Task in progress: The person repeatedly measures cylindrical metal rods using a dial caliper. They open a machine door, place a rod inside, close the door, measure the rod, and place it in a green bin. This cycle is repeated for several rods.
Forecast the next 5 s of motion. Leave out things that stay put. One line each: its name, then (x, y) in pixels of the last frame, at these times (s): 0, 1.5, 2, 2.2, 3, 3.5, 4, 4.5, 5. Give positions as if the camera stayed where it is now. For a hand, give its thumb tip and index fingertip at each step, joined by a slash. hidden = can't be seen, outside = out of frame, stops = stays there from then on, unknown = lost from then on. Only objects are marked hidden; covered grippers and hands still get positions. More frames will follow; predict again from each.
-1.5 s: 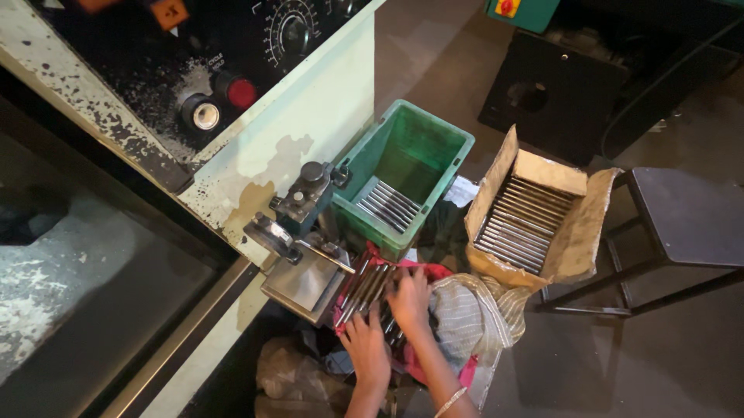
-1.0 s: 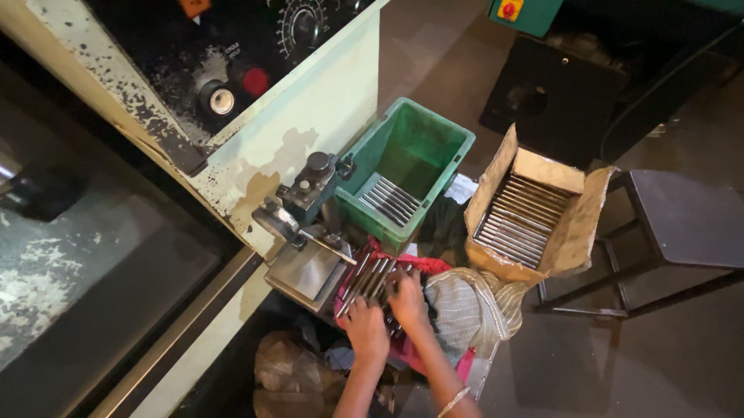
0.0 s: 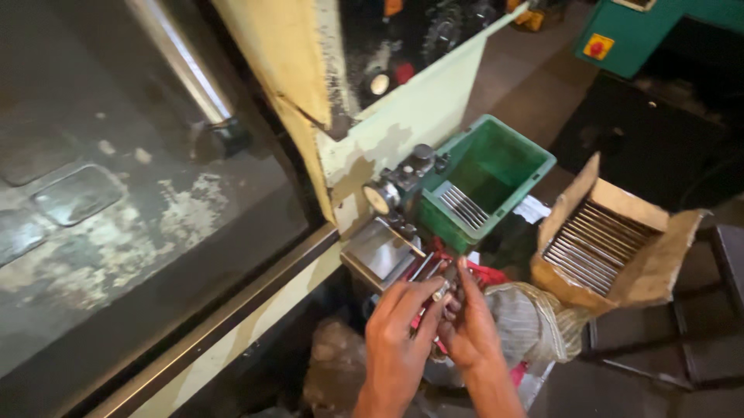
steel rod blank: (445, 287) (138, 138) (127, 148) stops
left hand: (442, 301)/(436, 279) (80, 167)/(28, 133) (67, 164)/(14, 126) (68, 166)/(18, 126) (67, 164)/(20, 126) stops
right hand: (467, 263)/(450, 271) (99, 113)/(79, 91) (107, 143)/(85, 119) (109, 143)/(87, 119) stops

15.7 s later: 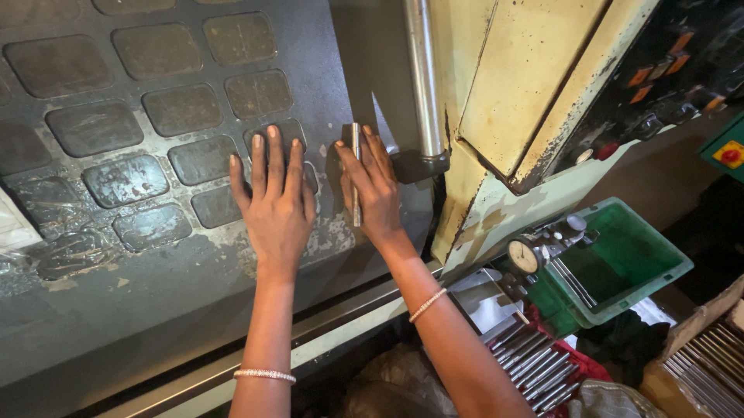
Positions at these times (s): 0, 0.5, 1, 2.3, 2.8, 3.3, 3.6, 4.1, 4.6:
steel rod blank: (356, 174) (356, 175) (356, 175) (357, 179) (357, 179) (357, 181) (384, 202) (472, 216) (469, 221)
grey sliding machine door with handle: (203, 159) (203, 159) (203, 159) (203, 159) (203, 159) (203, 159) (203, 159) (211, 158) (186, 171)
left hand: (300, 177)/(295, 143) (301, 182)/(296, 143) (300, 181)/(296, 143) (300, 181)/(296, 144) (301, 180)/(295, 144) (304, 182)/(297, 144) (321, 177)/(312, 135) (465, 93)/(448, 98) (431, 112)/(417, 113)
right hand: (347, 168)/(340, 143) (347, 171)/(341, 144) (345, 169)/(340, 143) (348, 172)/(341, 147) (348, 172)/(341, 147) (348, 174)/(341, 149) (371, 189)/(367, 165) (459, 202)/(490, 180) (453, 198)/(466, 194)

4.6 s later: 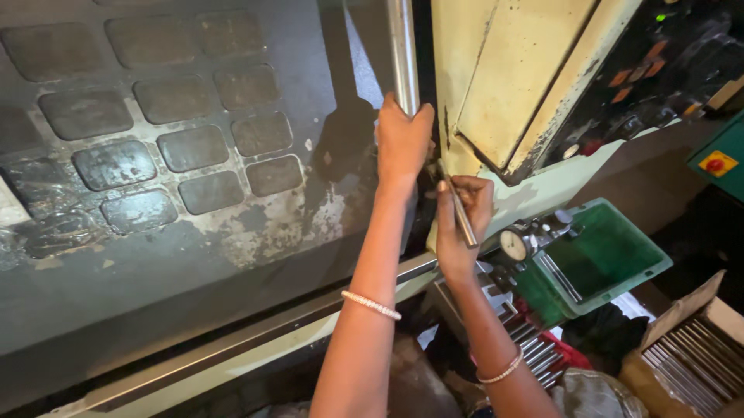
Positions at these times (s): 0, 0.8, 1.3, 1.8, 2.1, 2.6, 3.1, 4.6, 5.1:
steel rod blank: (458, 207) (363, 214) (309, 220) (218, 211) (192, 173) (163, 178) (181, 156) (143, 154) (139, 154)
machined steel rod: hidden hidden hidden (105, 152) (105, 152) (125, 149) (179, 120) (170, 164) (168, 162)
grey sliding machine door with handle: (193, 149) outside outside outside outside outside outside outside outside
left hand: (426, 103)/(413, 104) (187, 143)/(186, 158) outside outside outside outside outside outside outside
right hand: (444, 184)/(457, 182) (336, 199)/(347, 191) (272, 211)/(284, 203) (170, 199)/(183, 200) (166, 140)/(167, 168) (127, 124)/(126, 138) (181, 87)/(169, 107) (144, 140)/(147, 136) (146, 142)/(149, 136)

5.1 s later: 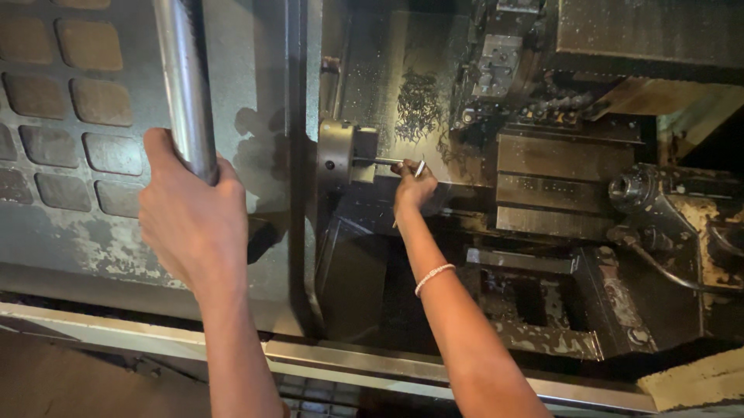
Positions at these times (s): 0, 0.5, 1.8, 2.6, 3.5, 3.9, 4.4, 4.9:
machined steel rod: (413, 186) (414, 182) (400, 192) (517, 402) outside outside outside hidden
grey sliding machine door with handle: (49, 147) (54, 143) outside outside (247, 259) (440, 252) (628, 183) (727, 239)
left hand: (216, 161)/(172, 144) (224, 156)/(185, 150) (222, 162)/(177, 159) (259, 223)/(253, 223) (533, 263)/(499, 246) outside/(704, 264) outside outside
right hand: (400, 158)/(406, 154) (404, 155)/(406, 153) (385, 163)/(389, 154) (497, 336)/(492, 332) (666, 371)/(656, 364) outside outside outside

